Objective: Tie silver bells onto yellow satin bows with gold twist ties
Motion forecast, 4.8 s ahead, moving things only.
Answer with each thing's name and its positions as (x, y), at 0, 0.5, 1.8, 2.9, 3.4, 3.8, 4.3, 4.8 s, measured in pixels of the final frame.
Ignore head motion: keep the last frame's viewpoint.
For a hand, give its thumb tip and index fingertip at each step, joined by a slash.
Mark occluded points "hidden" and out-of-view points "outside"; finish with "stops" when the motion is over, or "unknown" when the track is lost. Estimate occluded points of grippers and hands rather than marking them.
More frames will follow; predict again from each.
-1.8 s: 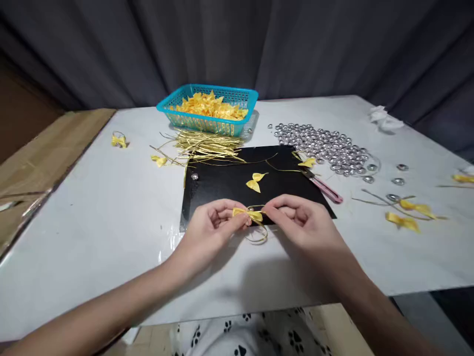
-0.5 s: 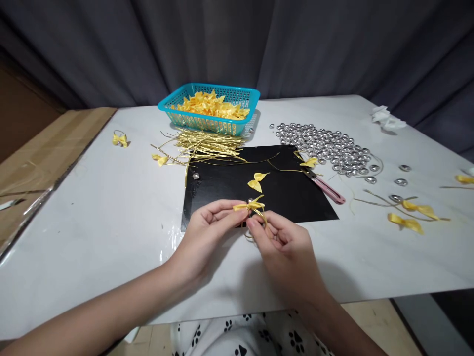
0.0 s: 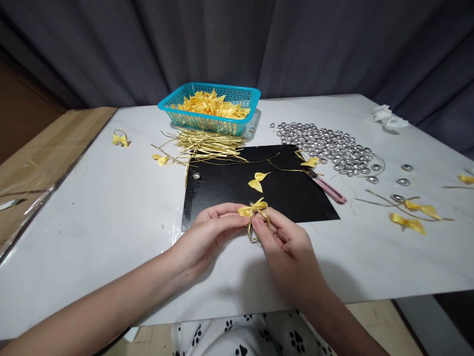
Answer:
yellow satin bow: (253, 209) (252, 206) (247, 207) (257, 226) (254, 219) (261, 232) (253, 216) (252, 213)
gold twist tie: (256, 225) (248, 227) (254, 222) (258, 241) (257, 235) (260, 245) (257, 236) (251, 231)
left hand: (253, 218)/(253, 211) (253, 211)/(252, 211) (251, 209)/(244, 210) (265, 231)/(256, 229) (261, 223)/(248, 222) (271, 237)/(256, 234) (260, 221)/(244, 223) (258, 217)/(247, 217)
right hand: (253, 220)/(251, 232) (251, 221)/(251, 236) (249, 224)/(253, 239) (245, 204)/(246, 213) (263, 197)/(270, 209) (251, 204)/(257, 215) (275, 210)/(277, 220) (273, 234)/(256, 230)

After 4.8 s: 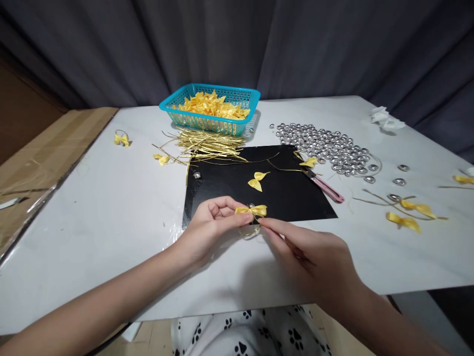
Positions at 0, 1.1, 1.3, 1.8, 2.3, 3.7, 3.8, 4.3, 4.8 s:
yellow satin bow: (252, 211) (254, 227) (257, 229) (255, 221) (256, 219) (254, 224) (254, 225) (249, 222) (256, 227)
gold twist tie: (251, 228) (259, 244) (256, 243) (256, 238) (254, 239) (257, 238) (258, 238) (256, 234) (264, 235)
left hand: (258, 214)/(247, 215) (266, 229)/(252, 229) (268, 232)/(253, 230) (258, 224)/(247, 224) (260, 223)/(248, 223) (263, 225)/(234, 226) (265, 227)/(235, 227) (258, 224)/(233, 229) (260, 229)/(235, 231)
right hand: (273, 232)/(256, 228) (266, 220)/(262, 228) (258, 212)/(258, 220) (273, 221)/(270, 225) (279, 240)/(257, 235) (263, 219)/(263, 225) (261, 218)/(264, 226) (256, 218)/(257, 223) (258, 206)/(262, 218)

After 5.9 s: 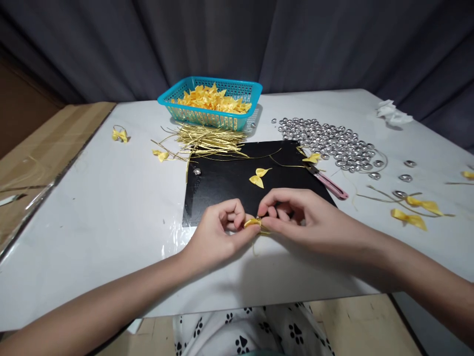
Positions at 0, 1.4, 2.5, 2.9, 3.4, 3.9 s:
yellow satin bow: (253, 222) (257, 216) (253, 216) (251, 214) (254, 211) (249, 208)
gold twist tie: (264, 232) (261, 227) (260, 232) (256, 230) (255, 229) (252, 225)
left hand: (262, 225)/(234, 229) (260, 221)/(226, 224) (263, 219)/(254, 218) (260, 218)/(250, 221) (258, 215)/(250, 217) (253, 212)/(246, 213)
right hand: (260, 214)/(262, 218) (259, 233)/(256, 239) (256, 207)/(257, 216) (255, 205)/(253, 213) (261, 197)/(255, 207) (250, 197)/(246, 204)

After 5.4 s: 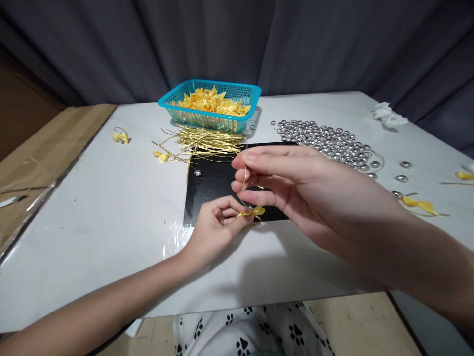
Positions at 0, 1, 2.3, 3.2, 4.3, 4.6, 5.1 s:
gold twist tie: (256, 222) (254, 228) (263, 227) (262, 227) (262, 221) (261, 232) (263, 227)
needle with yellow thread: (245, 176) (280, 141) (376, 125) (301, 229) (293, 215) (360, 200) (338, 186)
right hand: (242, 158)/(240, 178) (277, 121)/(287, 123) (365, 141)/(355, 150) (301, 233)/(298, 252) (295, 222)/(289, 231) (356, 206)/(352, 207) (329, 198)/(328, 200)

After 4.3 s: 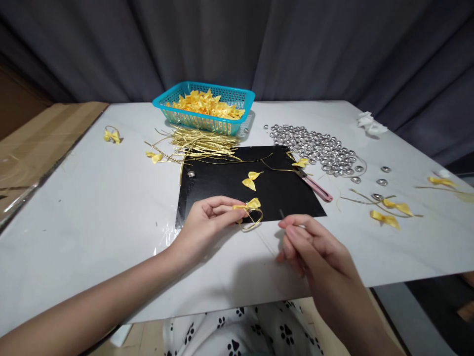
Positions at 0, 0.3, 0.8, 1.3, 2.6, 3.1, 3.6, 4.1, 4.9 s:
yellow satin bow: (247, 206) (251, 216) (250, 211) (253, 212) (247, 211) (247, 211) (236, 203) (240, 209) (238, 201)
gold twist tie: (253, 222) (252, 232) (254, 227) hidden hidden hidden (243, 216) (247, 224) (245, 213)
needle with yellow thread: (282, 216) (343, 201) (323, 187) (247, 207) (240, 201) (239, 200) (226, 193) (232, 197) (229, 194)
left hand: (250, 211)/(247, 208) (250, 219)/(249, 214) (250, 215)/(250, 211) (251, 215)/(253, 218) (247, 208)/(245, 220) (247, 209)/(245, 219) (238, 203)/(235, 209) (241, 206)/(240, 214) (237, 201)/(235, 207)
right hand: (284, 222)/(279, 231) (338, 206)/(336, 208) (314, 199)/(313, 201) (247, 214)/(251, 230) (243, 220)/(241, 228) (243, 219)/(241, 230) (250, 228)/(246, 232) (270, 229)/(272, 239) (255, 226)/(251, 234)

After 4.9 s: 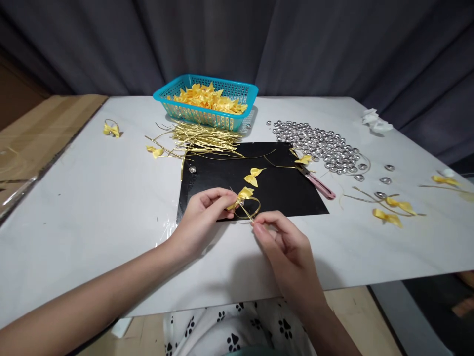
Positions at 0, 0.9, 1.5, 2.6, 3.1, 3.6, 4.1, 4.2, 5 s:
yellow satin bow: (241, 197) (245, 202) (248, 204) (251, 204) (247, 203) (244, 209) (252, 213) (251, 212) (248, 207)
gold twist tie: (248, 210) (249, 216) (251, 218) (251, 220) (250, 222) (247, 220) (248, 220) (246, 223) (243, 221)
left hand: (239, 197)/(238, 203) (243, 199)/(242, 205) (245, 201)/(244, 207) (252, 210)/(250, 207) (249, 205)/(246, 208) (253, 210)/(251, 212) (259, 218)/(253, 216) (256, 214)/(253, 214) (252, 208)/(250, 208)
right hand: (258, 222)/(254, 230) (259, 223)/(255, 227) (253, 223)/(250, 238) (254, 223)/(264, 243) (259, 234)/(263, 249) (249, 198)/(250, 206) (245, 203)/(251, 205) (246, 200)/(252, 205) (253, 220)/(247, 218)

